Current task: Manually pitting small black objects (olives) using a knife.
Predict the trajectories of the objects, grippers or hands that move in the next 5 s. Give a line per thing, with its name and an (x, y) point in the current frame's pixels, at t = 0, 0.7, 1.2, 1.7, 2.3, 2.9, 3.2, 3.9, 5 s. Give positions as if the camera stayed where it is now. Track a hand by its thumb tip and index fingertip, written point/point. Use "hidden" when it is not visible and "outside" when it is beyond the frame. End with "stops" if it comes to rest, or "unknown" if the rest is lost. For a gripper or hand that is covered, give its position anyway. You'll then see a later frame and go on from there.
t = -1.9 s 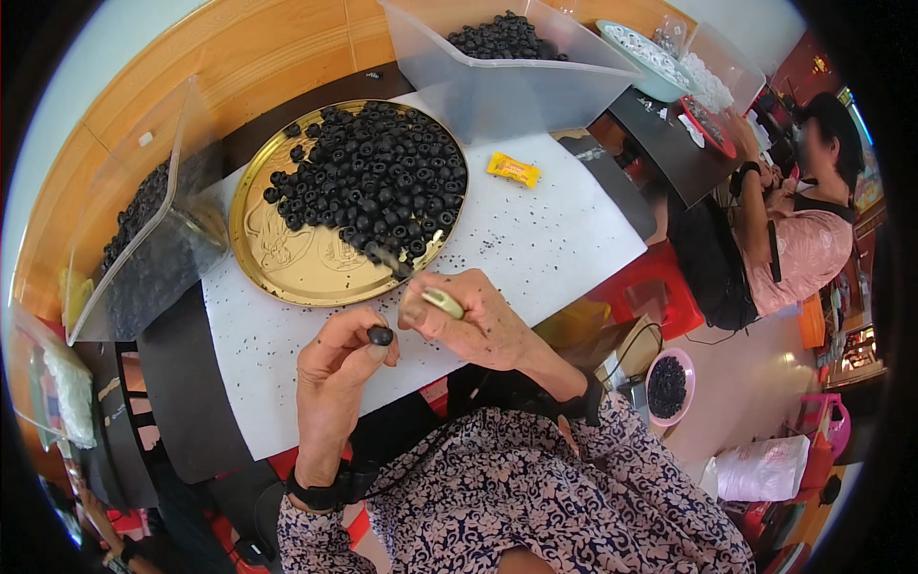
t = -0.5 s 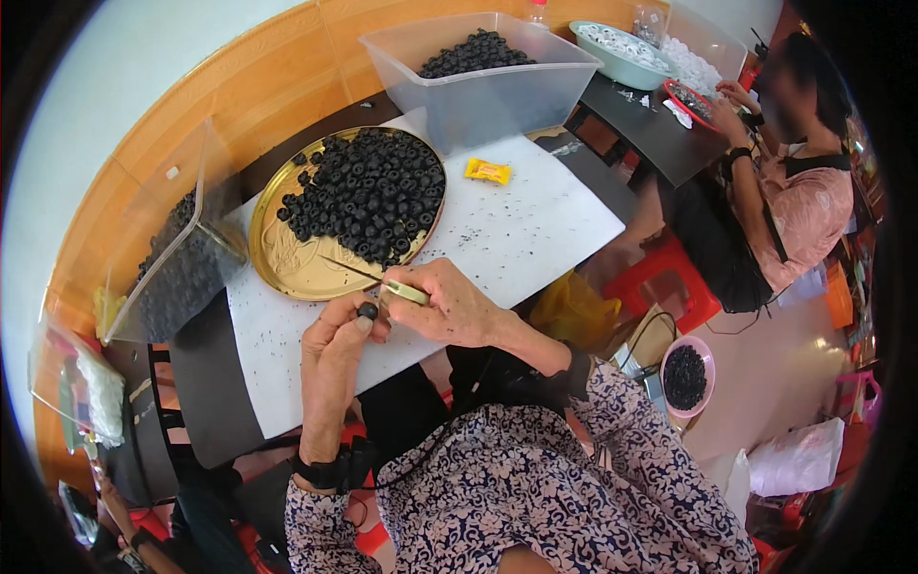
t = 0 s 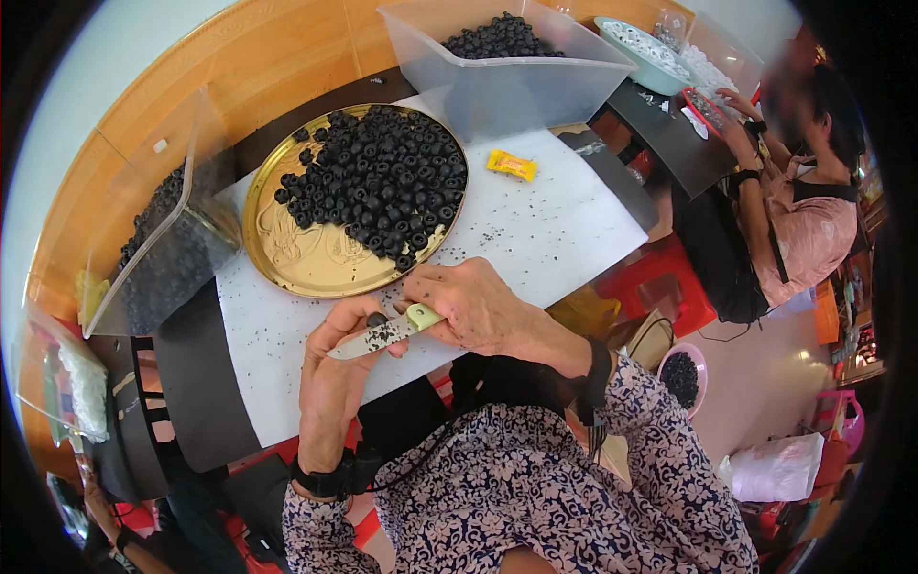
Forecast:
small knife with pale green handle: (397, 329) (415, 283) (405, 317) (414, 308) (405, 322) (416, 281) (423, 269) (422, 271) (394, 308)
small black olive-like piece: (376, 320) (386, 336) (225, 266) (118, 207) hidden hidden hidden hidden hidden
small black olive-like piece: hidden hidden hidden hidden (296, 226) (389, 289) (393, 288) (398, 293) (382, 292)
left hand: (371, 329)/(381, 315) (380, 346)/(392, 334) (393, 337)/(399, 324) (120, 218)/(120, 199) (294, 235)/(296, 217) (383, 292)/(388, 268) (395, 301)/(396, 274) (400, 303)/(407, 283) (380, 310)/(387, 285)
right hand: (414, 327)/(413, 301) (409, 298)/(424, 286) (410, 338)/(418, 311) (415, 323)/(419, 301) (413, 332)/(412, 307) (414, 303)/(407, 270) (413, 295)/(423, 281) (413, 292)/(428, 293) (416, 311)/(415, 285)

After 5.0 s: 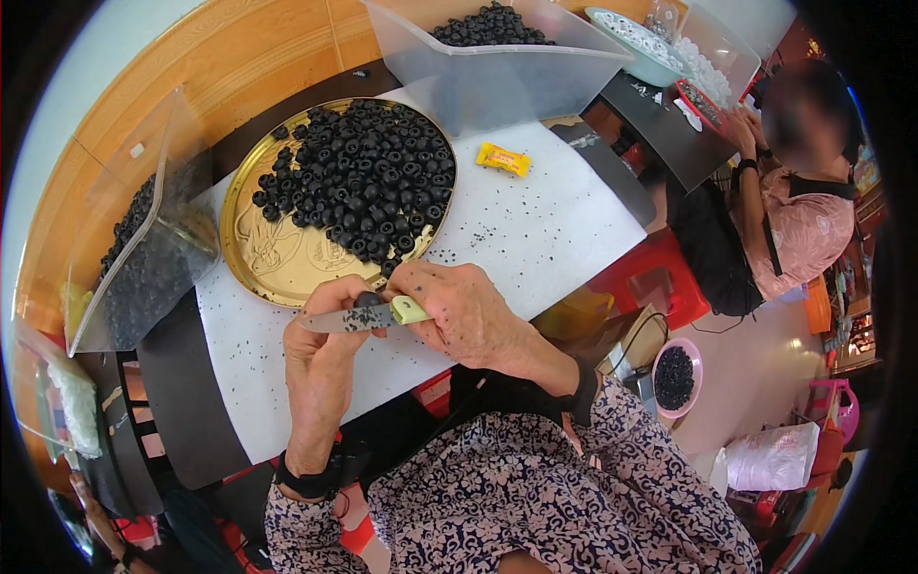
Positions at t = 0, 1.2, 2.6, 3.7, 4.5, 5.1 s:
small knife with pale green handle: (380, 316) (375, 315) (418, 274) (411, 283) (442, 277) (435, 314)
small black olive-like piece: (367, 301) (365, 302) (379, 314) (374, 307) (217, 261) hidden
left hand: (365, 321)/(371, 294) (363, 320)/(373, 297) (382, 324)/(387, 314) (368, 321)/(379, 299) (209, 282)/(212, 251) (266, 225)/(270, 203)
right hand: (403, 318)/(402, 292) (402, 317)/(396, 288) (395, 318)/(399, 320) (391, 338)/(403, 323) (412, 309)/(414, 314) (410, 327)/(416, 332)

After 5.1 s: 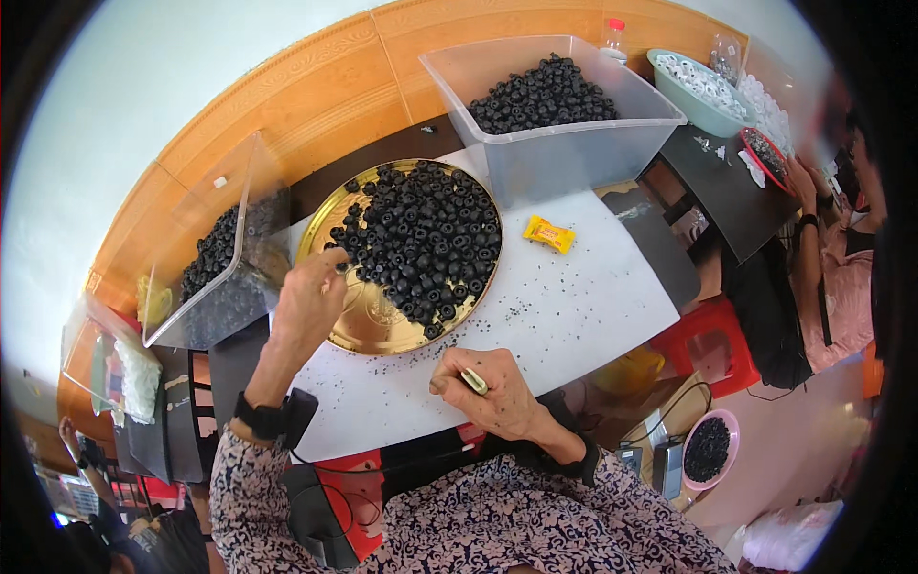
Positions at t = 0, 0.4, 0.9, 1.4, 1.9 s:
small knife with pale green handle: (465, 373) (475, 374) (500, 333) stops
small black olive-like piece: (341, 265) (358, 284) (431, 364) (447, 367) hidden
left hand: (338, 275)/(342, 256) (358, 298)/(362, 274) (429, 380)/(436, 350) (446, 384)/(443, 354) (443, 377)/(443, 346)
right hand: (441, 382)/(447, 385) (445, 387)/(450, 382) (451, 354)/(445, 351) (459, 354)/(460, 364) (448, 359)/(449, 353)

